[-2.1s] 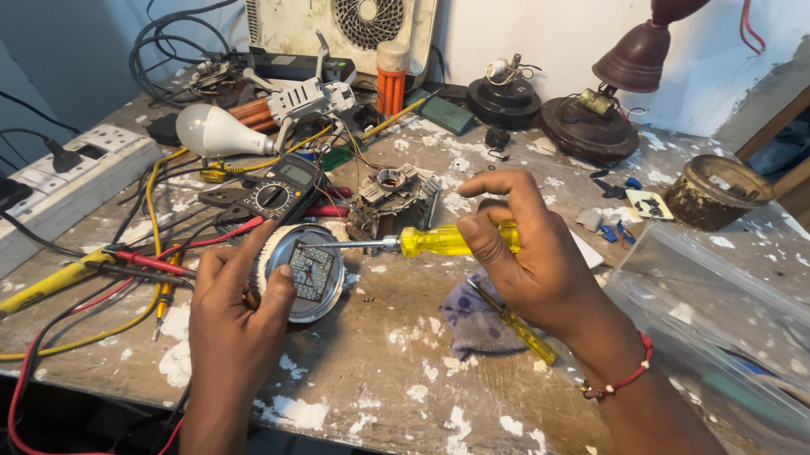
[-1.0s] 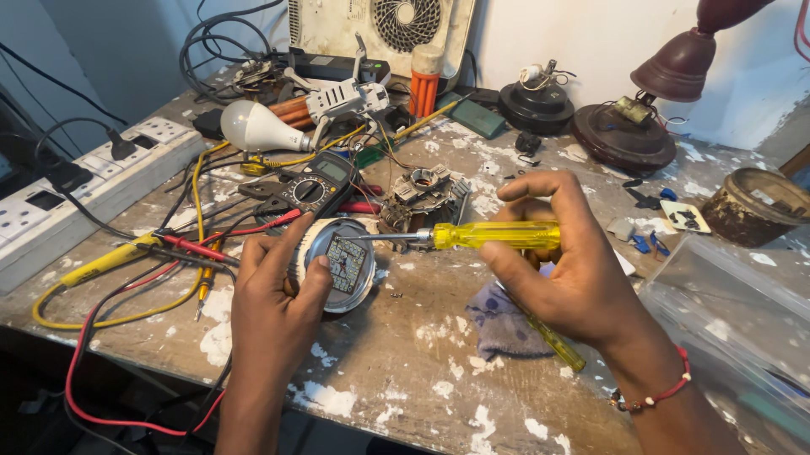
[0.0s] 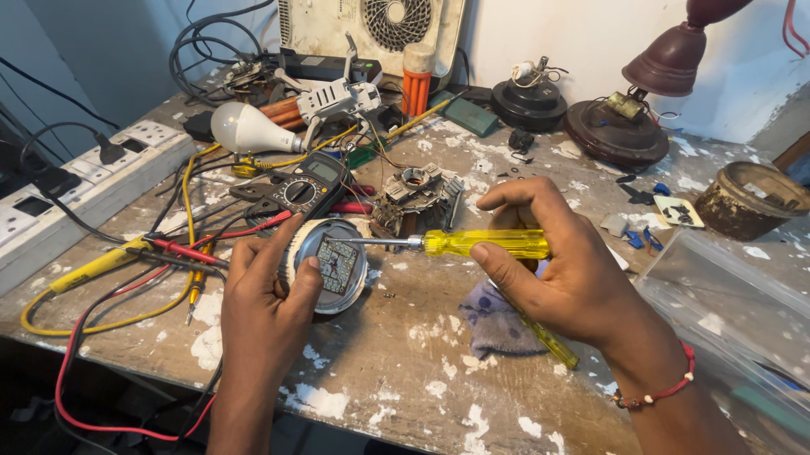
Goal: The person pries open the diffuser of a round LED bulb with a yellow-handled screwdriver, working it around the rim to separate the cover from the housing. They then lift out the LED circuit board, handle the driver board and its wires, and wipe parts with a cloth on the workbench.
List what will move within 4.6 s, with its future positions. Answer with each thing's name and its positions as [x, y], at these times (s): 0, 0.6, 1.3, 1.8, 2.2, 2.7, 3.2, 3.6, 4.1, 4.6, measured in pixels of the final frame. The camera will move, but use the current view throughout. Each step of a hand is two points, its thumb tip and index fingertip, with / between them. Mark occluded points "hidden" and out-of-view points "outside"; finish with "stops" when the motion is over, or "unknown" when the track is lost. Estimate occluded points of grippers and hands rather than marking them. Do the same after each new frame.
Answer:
large yellow-handled screwdriver: [458, 243] [463, 237] [479, 243] [463, 240] stops
right hand: [477, 255]/[484, 207] [488, 233]/[482, 204] [489, 231]/[495, 188] [485, 238]/[486, 192] [482, 259]/[496, 202] [483, 248]/[493, 199] [481, 241]/[489, 193] [476, 263]/[485, 199] [482, 246]/[477, 203] [477, 242]/[475, 192]

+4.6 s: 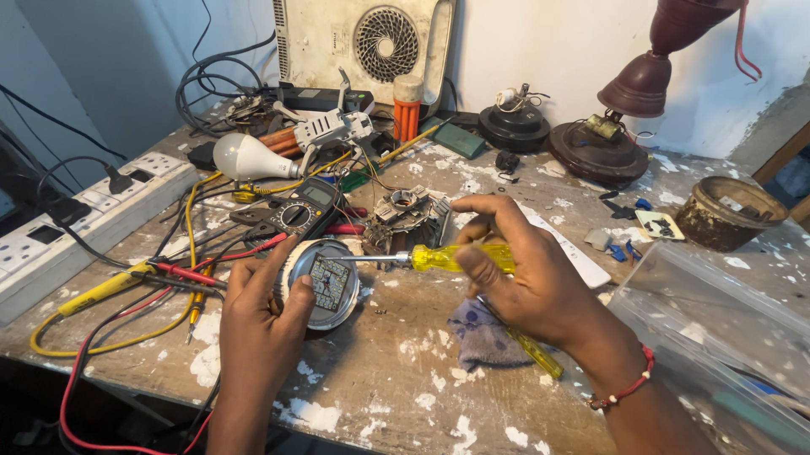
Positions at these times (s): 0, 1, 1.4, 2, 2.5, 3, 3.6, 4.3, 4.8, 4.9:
large yellow-handled screwdriver: [440, 259] [505, 194] [514, 208] [503, 227] [491, 254] [492, 257] stops
right hand: [455, 256]/[454, 211] [515, 205]/[525, 166] [519, 215]/[516, 198] [503, 237]/[502, 223] [485, 273]/[499, 245] [431, 254]/[440, 240] [327, 267]/[330, 249] [317, 267]/[322, 246] [404, 294]/[400, 275] [398, 304]/[394, 283]

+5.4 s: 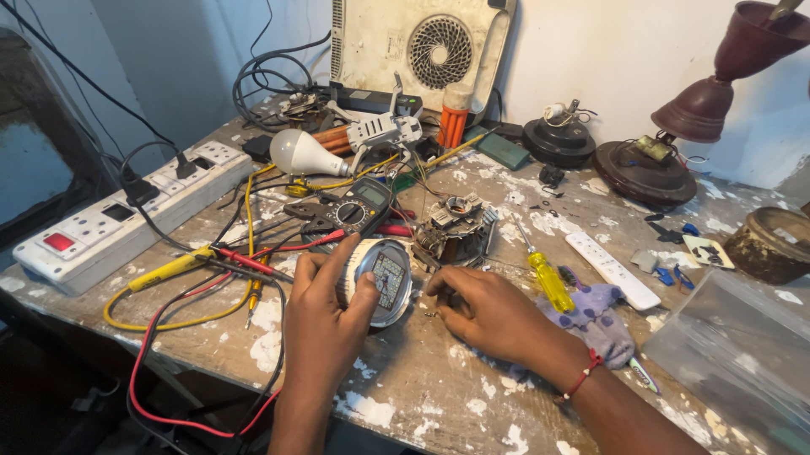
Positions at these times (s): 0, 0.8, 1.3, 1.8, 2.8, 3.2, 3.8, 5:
round white LED bulb housing: [376, 282] [374, 273] [398, 293] [418, 287] [437, 276] [439, 275] [427, 271] [434, 270]
square LED circuit board: [387, 281] [377, 271] [394, 289] [411, 285] [421, 293] [424, 294] [422, 265] [425, 251]
left hand: [368, 278]/[353, 238] [337, 264]/[345, 234] [342, 260]/[375, 245] [366, 270]/[357, 235] [464, 329]/[394, 263] [466, 325]/[399, 270] [433, 308]/[370, 224] [396, 281]/[387, 235]
right hand: [445, 316]/[436, 291] [417, 332]/[434, 229] [409, 358]/[440, 239] [420, 351]/[470, 246] [434, 315]/[471, 280] [446, 302]/[473, 287] [425, 327]/[481, 226] [474, 299]/[444, 232]

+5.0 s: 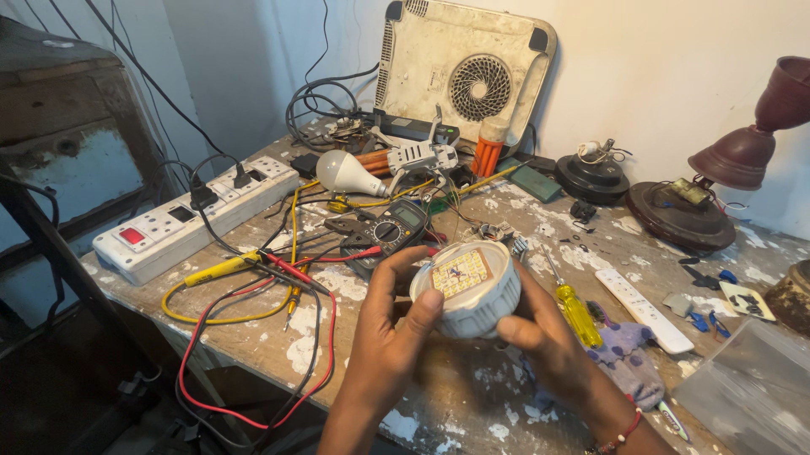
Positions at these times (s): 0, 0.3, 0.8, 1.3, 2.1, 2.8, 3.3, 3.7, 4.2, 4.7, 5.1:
round white LED bulb housing: [468, 291] [464, 287] [423, 280] [413, 282] stops
square LED circuit board: [461, 272] [453, 273] [415, 269] stops
thin flat metal pry tool: [521, 264] [521, 264] [521, 264] [521, 264] [521, 264] [521, 264] [521, 264] [521, 264] [519, 260] [517, 254] [516, 248]
left hand: [434, 297]/[425, 255] [462, 326]/[423, 251] [441, 310]/[392, 245] [443, 313]/[380, 244] stops
right hand: [506, 321]/[478, 257] [519, 288]/[471, 266] [484, 295]/[465, 272] [485, 289]/[472, 265] [479, 293]/[471, 268] [468, 311]/[464, 267] [522, 296]/[519, 262] [566, 282]/[568, 275] [525, 261]/[541, 259] [535, 276]/[556, 273] [512, 277]/[540, 296]

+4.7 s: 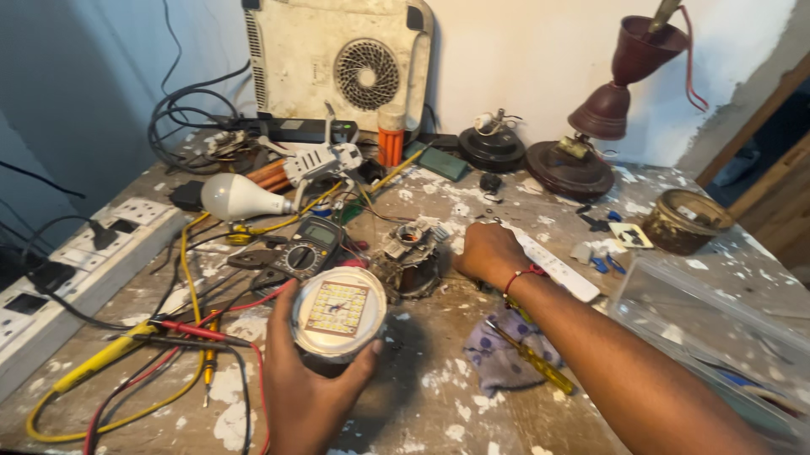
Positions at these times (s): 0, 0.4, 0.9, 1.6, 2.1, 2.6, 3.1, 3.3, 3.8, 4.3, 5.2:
round white LED bulb housing: [338, 318] [340, 317] [338, 318] [342, 331] [345, 326] [348, 323] [362, 320] [348, 319] [355, 320] [346, 327] [351, 328]
square LED circuit board: [337, 308] [337, 307] [336, 307] [341, 320] [343, 316] [345, 314] [356, 311] [342, 311] [350, 312] [367, 291] [383, 280]
thin flat metal pry tool: [439, 253] [436, 252] [467, 330] [448, 296] [389, 345] [385, 345] [384, 333] [383, 329] [390, 302] [396, 279] [404, 264]
left hand: [378, 345]/[293, 283] [376, 343]/[293, 286] [376, 344]/[292, 288] [372, 367]/[300, 286] [382, 360]/[298, 283] [384, 351]/[297, 287] [395, 354]/[314, 285] [386, 347]/[297, 286] [380, 353]/[306, 286] [391, 354]/[296, 289] [394, 358]/[308, 286]
right hand: [460, 262]/[478, 254] [438, 282]/[467, 293] [469, 344]/[496, 340] [472, 312]/[477, 323] [408, 356]/[403, 341] [415, 368]/[412, 350] [412, 362]/[413, 338] [409, 357]/[417, 341] [358, 358]/[369, 276] [375, 312]/[373, 289] [414, 285]/[412, 292]

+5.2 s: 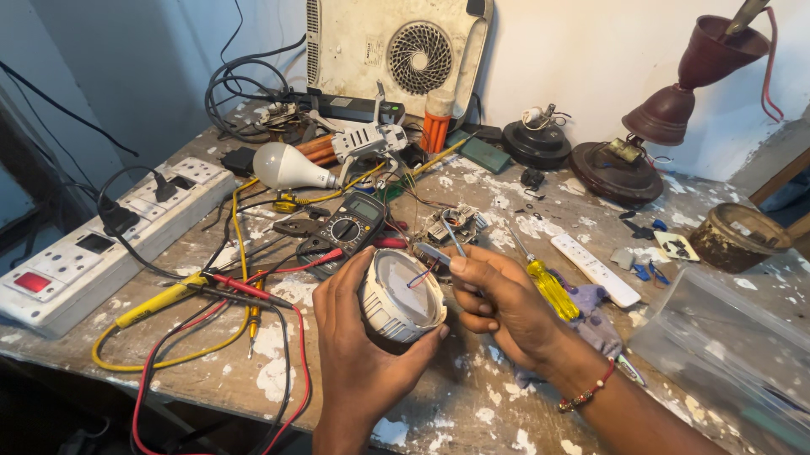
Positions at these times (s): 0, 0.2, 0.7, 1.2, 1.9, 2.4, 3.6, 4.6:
round white LED bulb housing: [401, 297] [398, 297] [401, 291] [397, 290] [404, 285] [381, 292] stops
square LED circuit board: [432, 257] [470, 227] [489, 229] [468, 249] [500, 246] [508, 242] [491, 250] [454, 293]
thin flat metal pry tool: [456, 243] [471, 248] [507, 260] [496, 246] [526, 248] hidden [511, 273] hidden
left hand: [438, 332]/[365, 251] [433, 329]/[363, 250] [432, 327]/[365, 249] [425, 324]/[349, 251] [425, 317]/[367, 248] [403, 335]/[384, 262] [416, 282]/[399, 239] [438, 321]/[422, 256]
right hand: [463, 264]/[459, 272] [495, 237]/[498, 258] [520, 234]/[518, 263] [490, 272]/[467, 249] [520, 270]/[496, 246] [536, 252]/[537, 281] [525, 255]/[524, 294] [454, 335]/[472, 262]

